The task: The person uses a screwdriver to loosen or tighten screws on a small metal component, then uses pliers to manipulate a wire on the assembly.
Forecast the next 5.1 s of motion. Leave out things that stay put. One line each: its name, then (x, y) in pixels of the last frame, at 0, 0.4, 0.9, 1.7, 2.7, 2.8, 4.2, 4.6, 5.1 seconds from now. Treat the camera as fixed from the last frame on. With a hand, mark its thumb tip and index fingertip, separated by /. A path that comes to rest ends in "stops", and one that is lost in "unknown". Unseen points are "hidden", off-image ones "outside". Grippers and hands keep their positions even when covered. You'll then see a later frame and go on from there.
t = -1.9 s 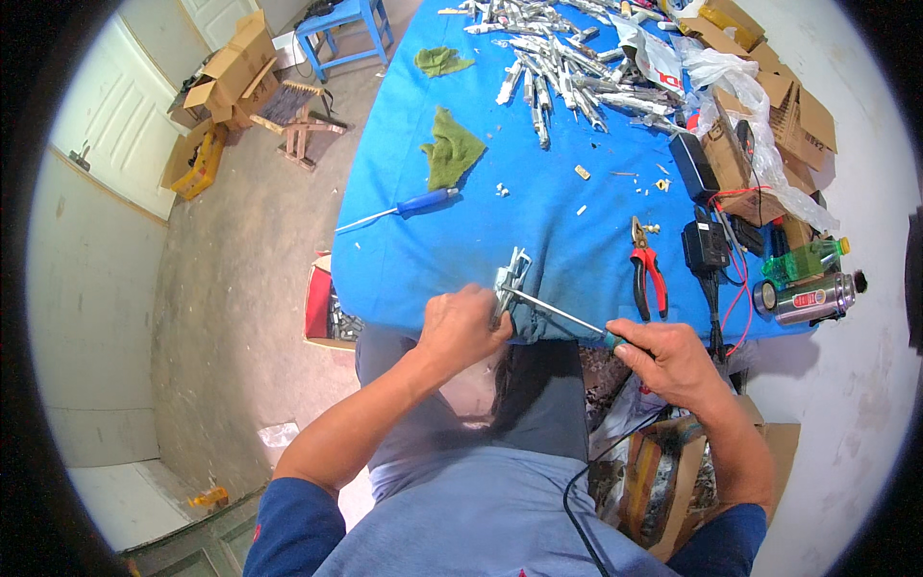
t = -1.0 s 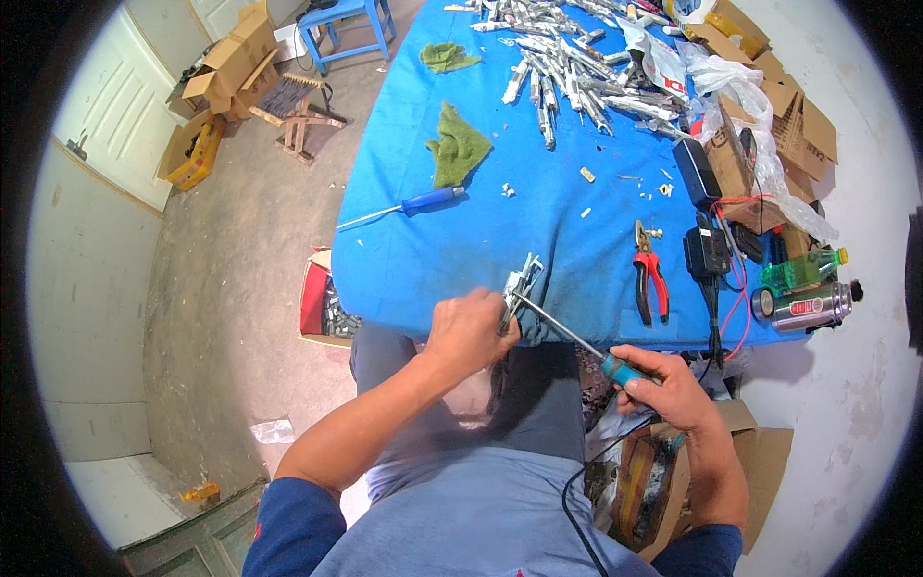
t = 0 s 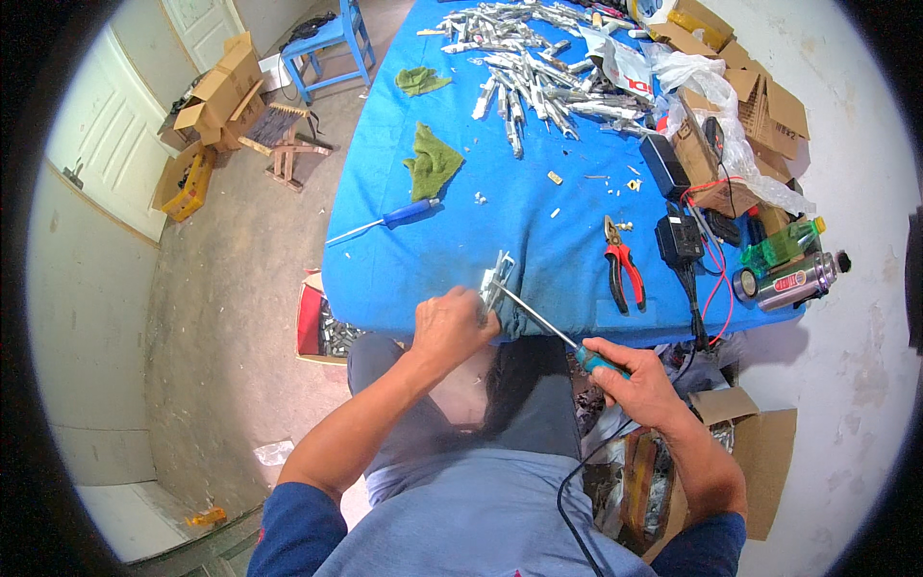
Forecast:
teal-handled screwdriver: (567, 340) (573, 325) (570, 305) (572, 299) (565, 312) (564, 312) (567, 313) (560, 306) (561, 319)
left hand: (492, 315)/(469, 315) (493, 315)/(471, 317) (494, 316)/(474, 321) (489, 320)/(467, 319) (482, 314)/(449, 309) (483, 316)/(447, 310) (472, 304)/(472, 298) (467, 309)/(464, 303) (470, 302)/(467, 300)
right hand: (596, 374)/(586, 345) (607, 352)/(591, 326) (607, 327)/(589, 305) (613, 324)/(597, 301) (599, 339)/(590, 319) (596, 339)/(588, 320) (594, 338)/(588, 319) (588, 330)/(582, 311) (587, 333)/(577, 321)

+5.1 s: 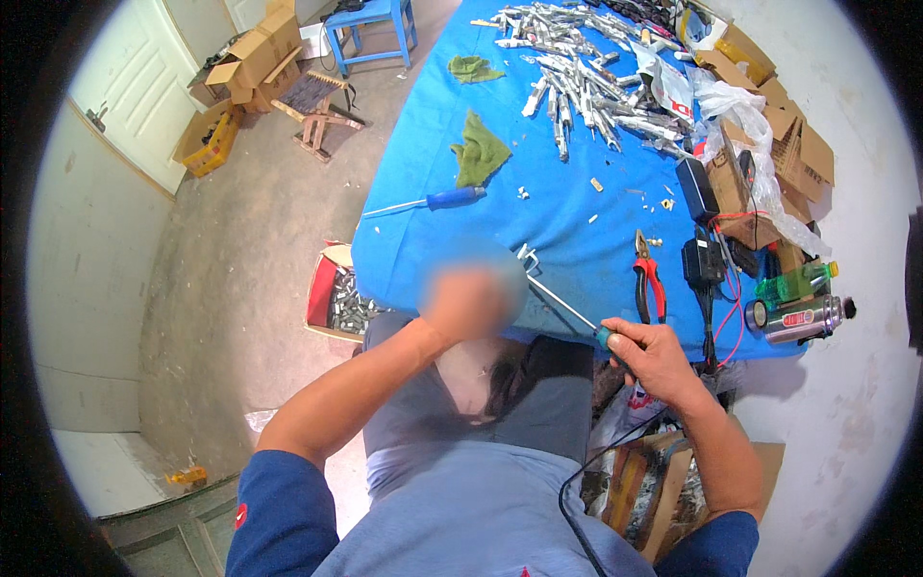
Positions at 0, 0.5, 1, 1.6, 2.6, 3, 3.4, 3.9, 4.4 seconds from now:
teal-handled screwdriver: (587, 322) (634, 320) (574, 225) stops
small metal assembly: (524, 264) (508, 269) (486, 305) (504, 399) (495, 433) (495, 433) (500, 430) (506, 417) (497, 426)
left hand: (499, 293)/(496, 291) (510, 290)/(482, 294) (492, 331)/(466, 339) (491, 383)/(511, 399) (488, 424)/(498, 439) (488, 429)/(499, 441) (484, 429)/(497, 446) (489, 419)/(497, 436) (475, 412)/(491, 431)
right hand: (612, 338)/(603, 325) (658, 332)/(643, 311) (546, 278)/(560, 269) (507, 377)/(496, 371) (534, 421)/(513, 411) (501, 434)/(501, 428) (506, 431)/(511, 422) (501, 428)/(511, 421) (515, 414)/(521, 411)

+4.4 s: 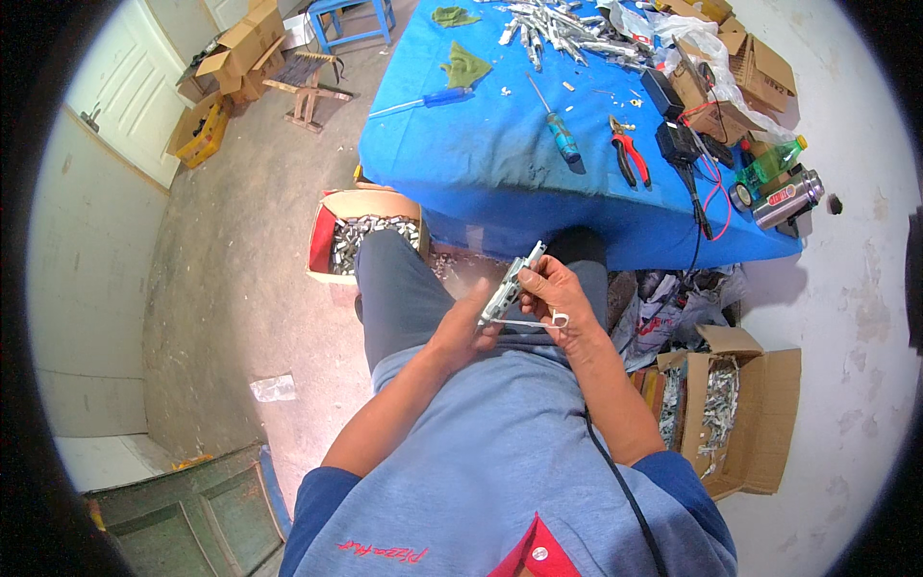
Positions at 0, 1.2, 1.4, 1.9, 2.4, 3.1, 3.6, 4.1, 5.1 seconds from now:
small metal assembly: (506, 291) (507, 287) (509, 285) (509, 283) (515, 290) (519, 290) (521, 300) (523, 299) (523, 313)
narrow silver metal strip: hidden hidden hidden hidden (533, 270) (537, 277) (613, 268) hidden hidden
left hand: (482, 278)/(500, 303) (492, 295)/(503, 312) (489, 291)/(499, 306) (488, 288)/(500, 310) (499, 299)/(498, 320) (508, 301)/(501, 322) (501, 303)/(505, 331) (504, 301)/(505, 328) (505, 306)/(508, 339)
right hand: (522, 271)/(528, 272) (510, 308)/(509, 298) (495, 306)/(508, 296) (494, 294)/(507, 297) (508, 302)/(513, 308) (525, 305)/(531, 296) (601, 282)/(598, 272) (744, 352)/(735, 355) (540, 308)/(528, 305)

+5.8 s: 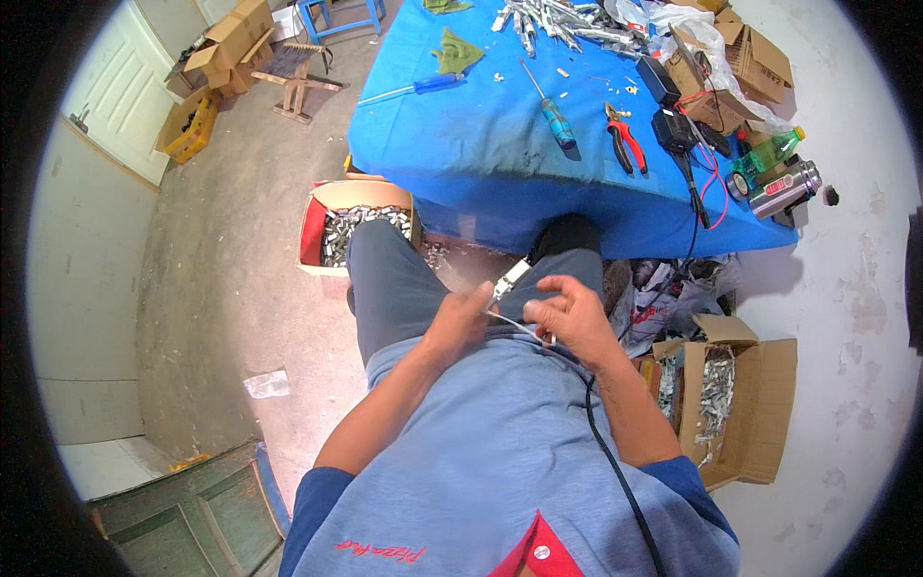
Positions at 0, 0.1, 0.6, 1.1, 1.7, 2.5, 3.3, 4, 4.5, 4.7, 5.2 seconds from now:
small metal assembly: (505, 286) (506, 285) (513, 279) (547, 263) (526, 305) (522, 313) (527, 323) (530, 339) (528, 363) stops
white linkage with wire arm: (521, 327) (508, 327) (520, 335) (583, 310) (587, 317) (581, 349) (579, 361) (574, 373) (578, 397) stops
left hand: (487, 284)/(495, 314) (487, 284)/(494, 312) (493, 279)/(498, 308) (474, 273)/(492, 317) (507, 265)/(508, 296) (504, 279)/(503, 313) (537, 338)/(520, 328) (536, 351)/(521, 356) (536, 378)/(518, 387) stops
right hand: (529, 308)/(533, 298) (516, 332)/(517, 316) (499, 296)/(490, 302) (549, 274)/(528, 284) (536, 301)/(524, 323) (543, 327)/(544, 329) (548, 325)/(553, 320) (545, 340)/(551, 327) (541, 368)/(552, 354) stops

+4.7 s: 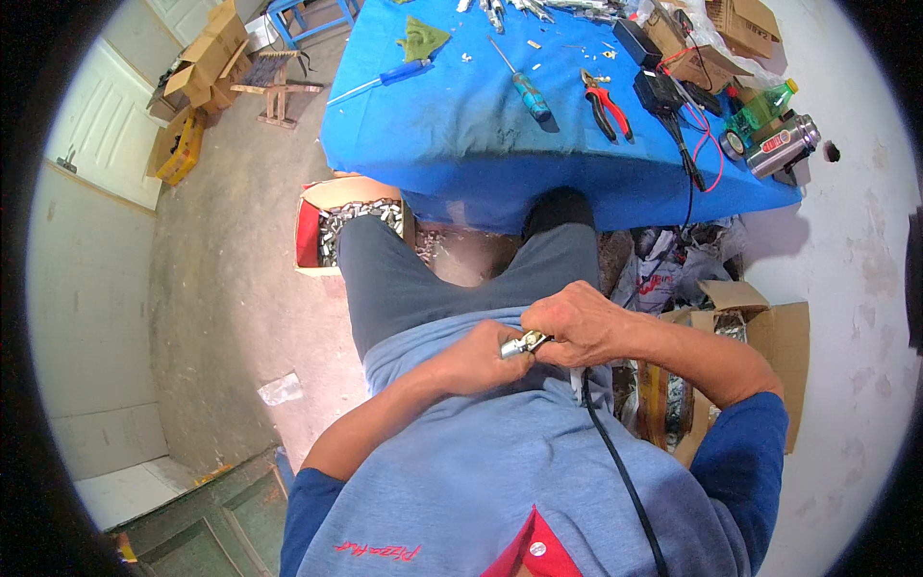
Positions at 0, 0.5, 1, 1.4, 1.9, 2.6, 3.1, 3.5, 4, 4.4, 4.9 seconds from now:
small metal assembly: (519, 345) (515, 343) (507, 325) (517, 314) (495, 304) (510, 297) (492, 300) (502, 295) (497, 305) (498, 319) (525, 314)
white linkage with wire arm: (575, 379) (580, 382) (571, 363) (582, 340) (556, 342) (540, 332) (528, 325) (533, 317) (494, 281) (601, 277) hidden
left hand: (535, 360)/(514, 369) (531, 360)/(513, 369) (533, 342)/(516, 356) (545, 333)/(532, 341) (523, 314)/(512, 328) (543, 317)/(524, 328) (519, 314)/(511, 320) (530, 306)/(516, 319) (525, 322)/(498, 343) (534, 332)/(500, 358) (551, 322)/(519, 346)
right hand: (536, 351)/(545, 336) (534, 353)/(540, 335) (531, 331)/(537, 313) (534, 314)/(545, 291) (514, 308)/(523, 295) (528, 289)/(534, 281) (512, 303)/(518, 294) (523, 287)/(516, 273) (495, 295)/(492, 285) (630, 273)/(624, 263) (747, 304)/(747, 307)

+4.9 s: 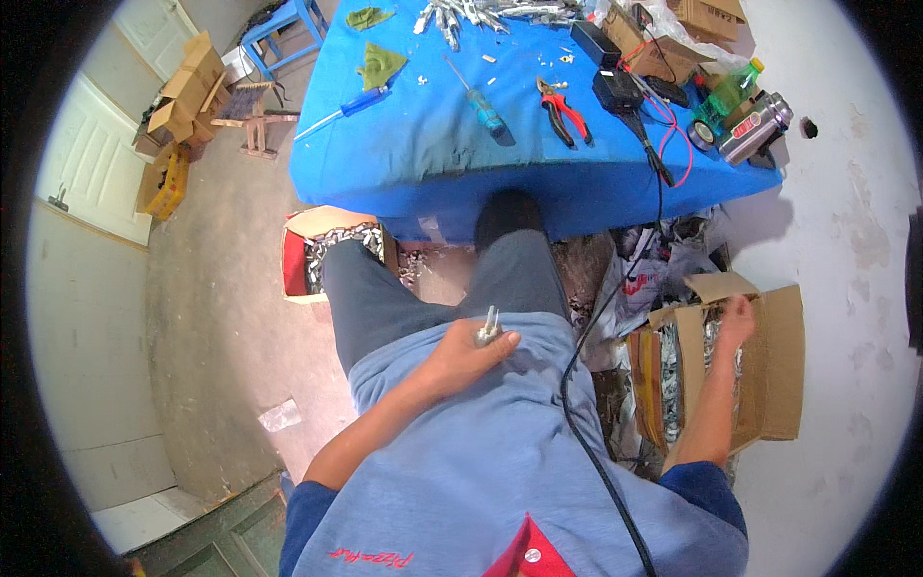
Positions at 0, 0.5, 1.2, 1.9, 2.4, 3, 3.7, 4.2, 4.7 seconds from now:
red and black pliers: (558, 108) (558, 108) (558, 108) (558, 108) (567, 112) (555, 274) (540, 329) (516, 321) (507, 314)
small metal assembly: (489, 329) (472, 313) (478, 322) (470, 311) (460, 307) stops
left hand: (515, 335)/(487, 360) (495, 314)/(481, 336) (504, 331)/(493, 340) (489, 313)/(481, 328) (479, 306)/(473, 320) (475, 305)/(466, 318) (474, 306)/(464, 314) (471, 310)/(465, 306) (470, 314)/(468, 303)
right hand: (730, 291)/(732, 293) (487, 305)/(485, 300) (482, 305)/(482, 312) (572, 160)/(581, 152) (568, 112)/(575, 117) (572, 334)/(533, 273) (544, 344)/(532, 306) (529, 339)/(523, 311) (523, 331)/(527, 310)

